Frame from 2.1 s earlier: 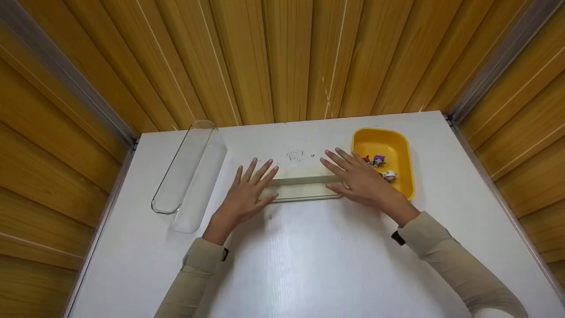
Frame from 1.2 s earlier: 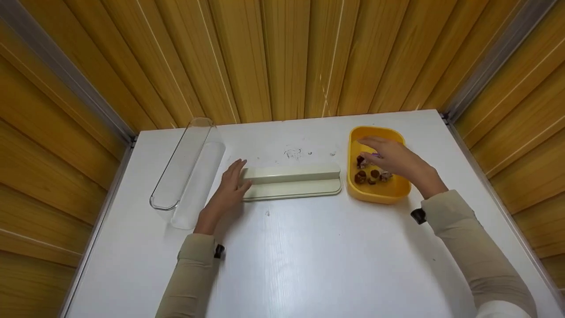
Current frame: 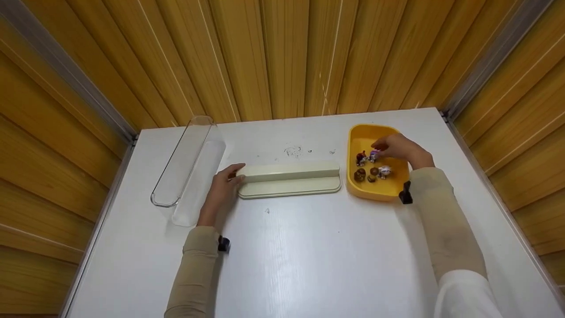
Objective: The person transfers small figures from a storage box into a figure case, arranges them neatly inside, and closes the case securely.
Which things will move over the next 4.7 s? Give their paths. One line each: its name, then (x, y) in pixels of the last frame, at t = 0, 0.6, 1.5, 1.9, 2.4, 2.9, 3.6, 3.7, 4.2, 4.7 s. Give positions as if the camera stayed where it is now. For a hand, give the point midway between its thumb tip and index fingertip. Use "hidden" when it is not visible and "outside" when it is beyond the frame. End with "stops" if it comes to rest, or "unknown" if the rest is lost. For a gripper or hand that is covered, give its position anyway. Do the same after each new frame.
purple-haired figure: (374, 155) (373, 156) (373, 155) (379, 144) (381, 145) (353, 159) (336, 175) (334, 176) (330, 178) (329, 180)
right hand: (379, 155) (378, 158) (377, 158) (382, 148) (384, 149) (357, 164) (337, 179) (335, 181) stops

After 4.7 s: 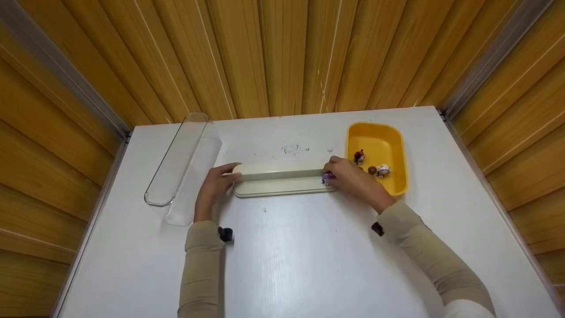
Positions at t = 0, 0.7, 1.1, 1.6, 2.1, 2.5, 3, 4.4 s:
red and black figure: (359, 156) (359, 156) (359, 156) (359, 156) (359, 156) (358, 157) (359, 158) (356, 141)
right hand: (328, 181) (329, 176) (356, 149) (371, 145) (367, 154) (364, 156) (361, 157) (358, 142)

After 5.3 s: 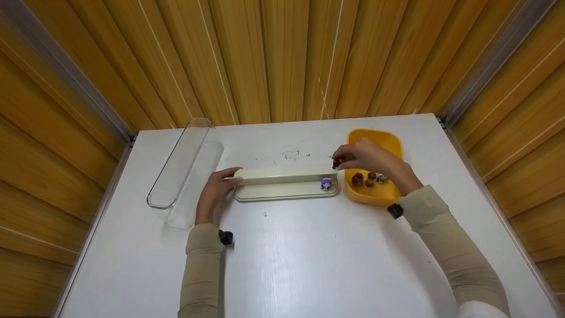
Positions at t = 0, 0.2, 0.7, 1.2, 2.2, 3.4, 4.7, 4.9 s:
red and black figure: (337, 163) (329, 165) (319, 171) (313, 177) (312, 183) stops
right hand: (341, 168) (333, 169) (321, 176) (315, 181) (314, 188) (314, 186) (363, 152) (368, 148)

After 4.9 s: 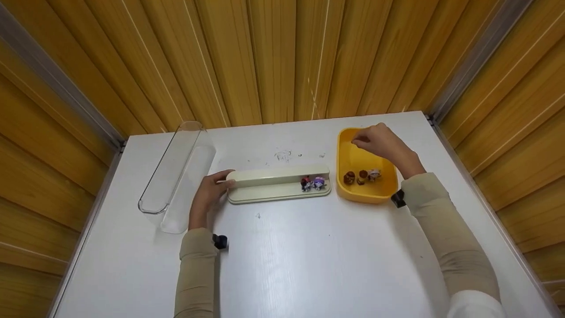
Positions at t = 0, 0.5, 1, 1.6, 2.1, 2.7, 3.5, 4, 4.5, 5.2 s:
white-haired figure: (374, 175) (374, 175) (374, 175) (373, 175) (373, 174) (373, 173) (373, 174) (373, 173) (371, 167) (360, 154)
right hand: (359, 147) (367, 146) (374, 166) (377, 176) (376, 176) (375, 175) (377, 176) (377, 176) (375, 171) (364, 158)

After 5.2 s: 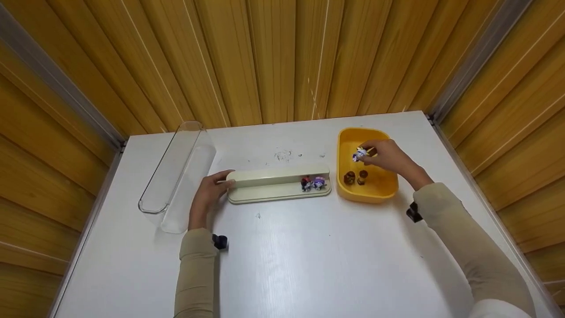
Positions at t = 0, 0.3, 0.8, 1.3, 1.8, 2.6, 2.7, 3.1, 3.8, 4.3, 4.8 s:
white-haired figure: (360, 155) (354, 151) (343, 152) (338, 154) (331, 160) (319, 172) (317, 173) (308, 181) (294, 189) (287, 185) (287, 187)
right hand: (364, 158) (358, 154) (348, 155) (342, 155) (335, 162) (322, 173) (320, 174) (311, 183) (295, 191) (289, 187) (287, 188)

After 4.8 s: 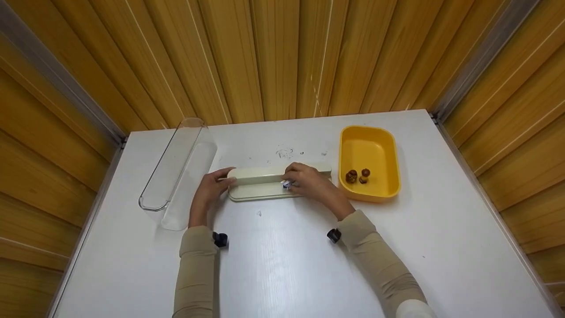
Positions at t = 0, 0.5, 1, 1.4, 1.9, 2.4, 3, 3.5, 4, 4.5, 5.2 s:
right hand: (289, 186) (288, 188) (289, 188) (292, 186) (291, 185) (308, 175) (360, 160) (373, 172) (373, 172) (368, 175) (367, 178)

